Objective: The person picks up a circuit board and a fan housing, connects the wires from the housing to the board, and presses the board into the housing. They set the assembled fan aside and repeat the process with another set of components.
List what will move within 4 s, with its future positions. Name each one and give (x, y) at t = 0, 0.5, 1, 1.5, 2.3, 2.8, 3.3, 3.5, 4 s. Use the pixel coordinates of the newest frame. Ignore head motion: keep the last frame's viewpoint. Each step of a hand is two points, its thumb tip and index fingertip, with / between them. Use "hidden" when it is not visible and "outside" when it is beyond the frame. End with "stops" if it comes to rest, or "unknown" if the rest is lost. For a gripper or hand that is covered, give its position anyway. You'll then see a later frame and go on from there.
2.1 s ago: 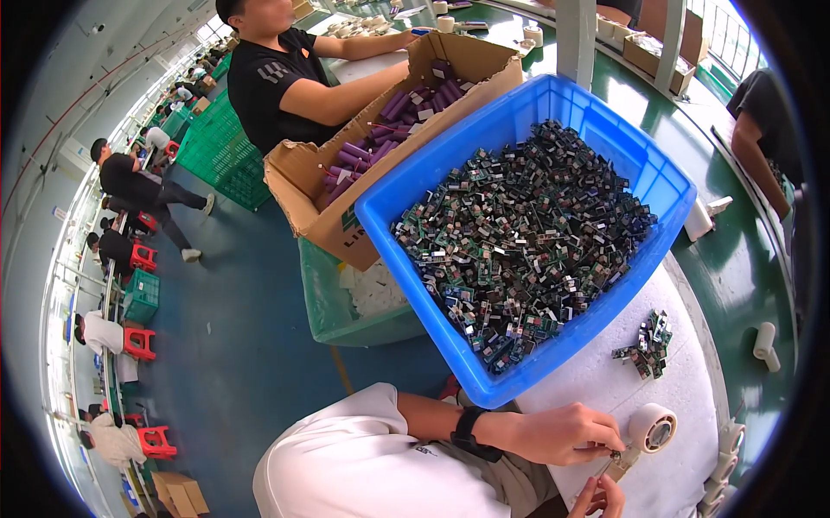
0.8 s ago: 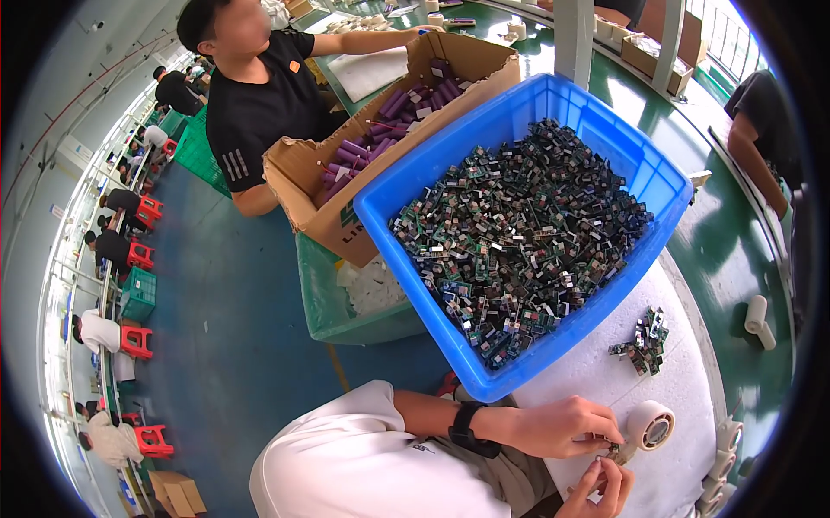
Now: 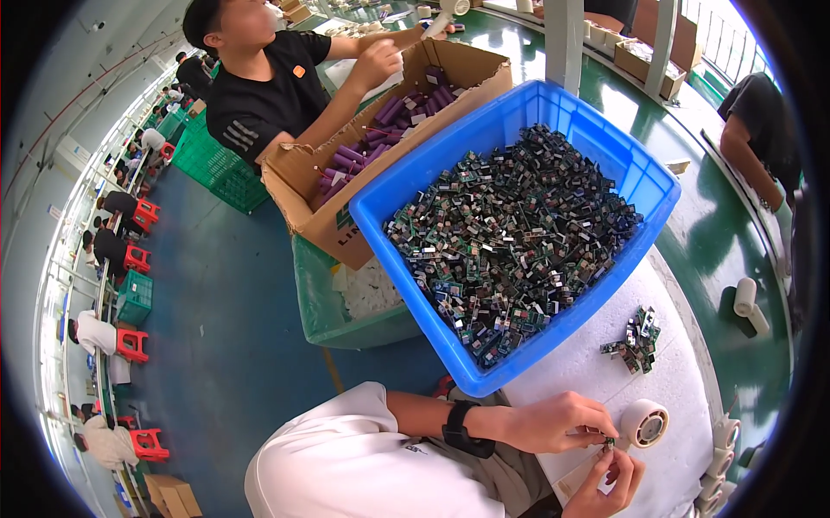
small green circuit board: (608, 443) (602, 441) (596, 439) (596, 441) (600, 439) (601, 438) (603, 437) (604, 436) (599, 427)
left hand: (594, 445)/(612, 437) (579, 432)/(604, 427) stops
right hand: (611, 450)/(616, 450) (605, 445)/(610, 444) (594, 450)/(603, 450) stops

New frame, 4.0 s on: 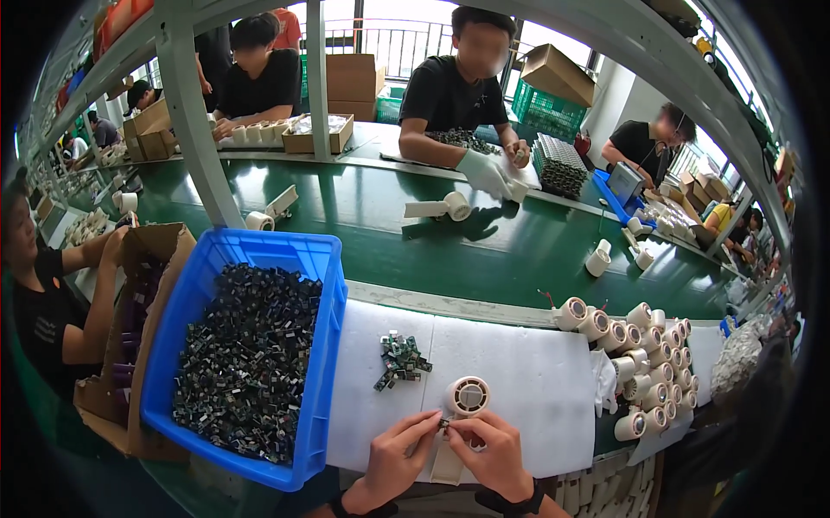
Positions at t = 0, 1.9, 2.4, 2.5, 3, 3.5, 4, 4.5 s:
cream handheld fan housing: (460, 417) (480, 257) (470, 252) stops
cream handheld fan housing: (598, 259) (598, 259) (598, 259) (598, 259) (598, 259) (598, 259) (559, 246) (518, 218)
left hand: (432, 433)/(439, 417) (396, 388)/(392, 377) (400, 392)/(397, 385) (397, 393)/(395, 386) (385, 398)/(385, 394) (381, 397)/(382, 389) (383, 395)/(383, 386) (391, 395)/(391, 383)
right hand: (450, 434)/(453, 425) (493, 241)/(504, 226) (493, 239)/(499, 229) (492, 239)/(498, 229) (492, 241)/(497, 233) (493, 249)/(503, 240) (524, 254)/(541, 232) (533, 201)/(527, 191)

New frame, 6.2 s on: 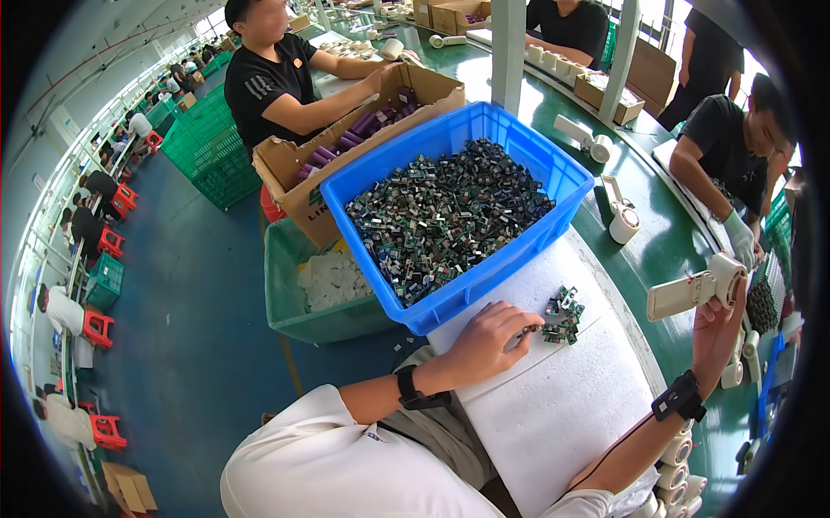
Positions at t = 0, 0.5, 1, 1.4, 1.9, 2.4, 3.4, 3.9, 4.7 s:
cream handheld fan housing: (700, 287) (700, 289) (700, 289) (689, 291) (595, 398) stops
small green circuit board: (531, 329) (531, 329) (531, 328) (531, 327) (537, 379) (534, 427) (525, 412) (524, 417) (530, 422)
right hand: (741, 286)/(727, 264) (741, 286)/(726, 263) (741, 283)/(725, 261) (732, 284)/(724, 260) (629, 373)/(629, 365) (570, 409)/(574, 389) (570, 381)/(573, 379) (580, 386)/(578, 379) (572, 399)/(575, 385)

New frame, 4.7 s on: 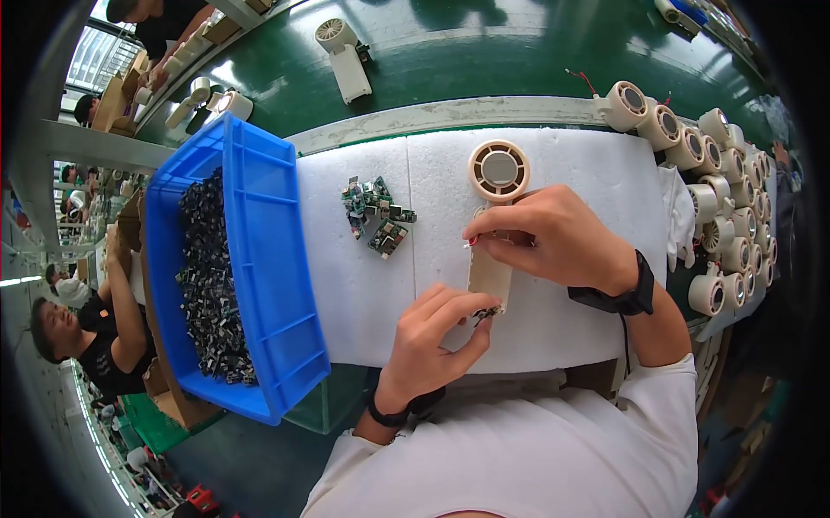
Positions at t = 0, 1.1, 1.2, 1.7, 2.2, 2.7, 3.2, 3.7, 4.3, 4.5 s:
cream handheld fan housing: (495, 216) (495, 216) (495, 216) (484, 272) (483, 274) (482, 277) (484, 280) (482, 276) (486, 272) (487, 272)
small green circuit board: (486, 312) (429, 277) (433, 273) (446, 274) (452, 287) (457, 288) (453, 301) (452, 295) (457, 293) (456, 289)
left hand: (481, 320)/(494, 300) (434, 288)/(423, 265) (434, 285)/(424, 263) (443, 290)/(436, 255) (446, 303)/(443, 274) (445, 302)/(445, 276) (445, 310)/(448, 287) (445, 307)/(448, 286) (447, 305)/(451, 283) (447, 303)/(449, 277)
right hand: (491, 245)/(474, 237) (471, 278)/(469, 262) (470, 286)/(467, 271) (476, 284)/(472, 272) unknown

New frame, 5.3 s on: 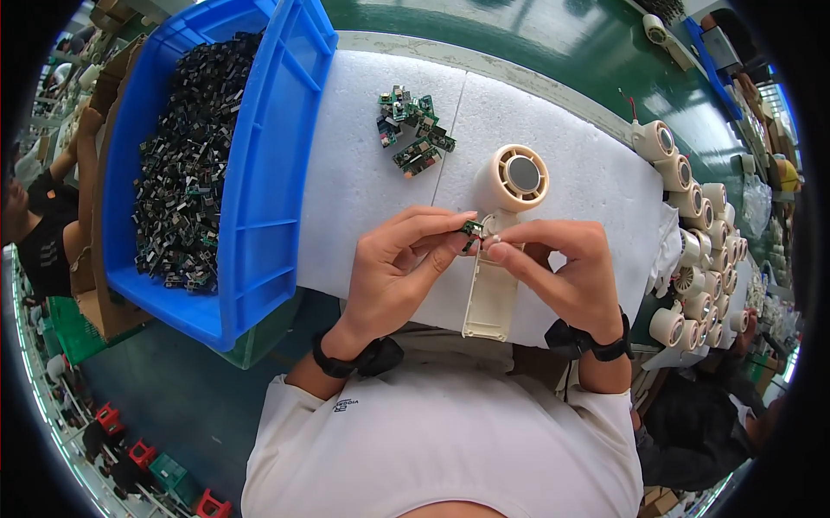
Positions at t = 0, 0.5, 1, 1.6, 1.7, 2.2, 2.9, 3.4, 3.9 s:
cream handheld fan housing: (503, 231) (506, 229) (504, 227) (504, 227) (504, 227) (505, 213) (512, 17) stops
small green circuit board: (471, 232) (470, 225) (473, 223) (476, 224) (472, 220) (534, 8) stops
cream handheld fan housing: (664, 38) (664, 38) (664, 38) (664, 38) (664, 38) (664, 38) outside (608, 11) (628, 73)
small green circuit board: hidden hidden hidden hidden hidden hidden (408, 178) (402, 188) (408, 199)
right hand: (503, 254)/(497, 246) (505, 235)/(498, 224) (499, 239)/(493, 228) (484, 244)/(487, 238) (482, 243)/(487, 235) (523, 184)/(503, 116) (618, 20)/(627, 10) (616, 27)/(623, 31) (634, 105)/(622, 132)

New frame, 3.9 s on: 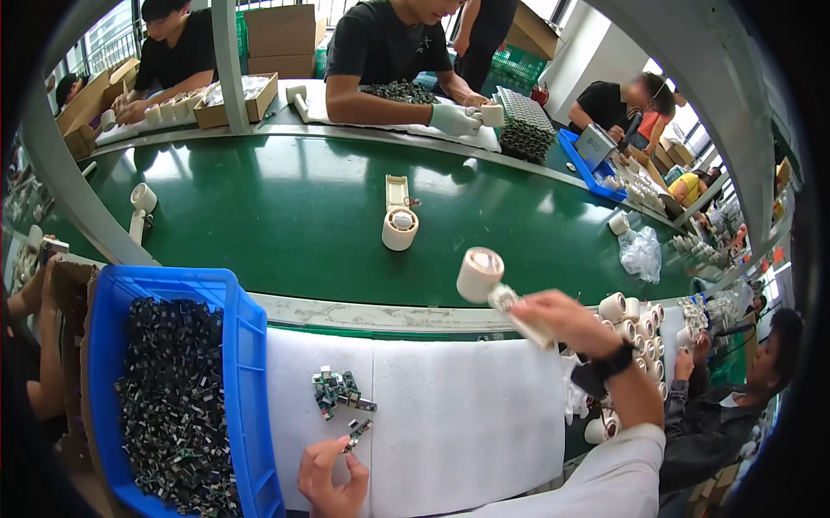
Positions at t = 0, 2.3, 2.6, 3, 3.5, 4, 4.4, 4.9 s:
cream handheld fan housing: (501, 295) (485, 384) (477, 392) (477, 392) (477, 392) (477, 392) (473, 396) (438, 459)
small green circuit board: (350, 444) (347, 445) (342, 443) (348, 439) (351, 442) (354, 442) (353, 452) (407, 484)
left hand: (349, 457)/(341, 442) (349, 456)/(343, 443) (348, 452)/(343, 441) (349, 452)/(341, 443) (350, 452)/(343, 445) (354, 455)/(346, 447) (355, 458)/(351, 443) (402, 485)/(413, 473)
right hand: (512, 307)/(507, 328) (481, 414)/(480, 420) (516, 369)/(517, 335) (503, 394)/(501, 354) (503, 380)/(505, 338) (513, 363)/(531, 313) (475, 381)/(493, 330) (451, 476)/(456, 443)

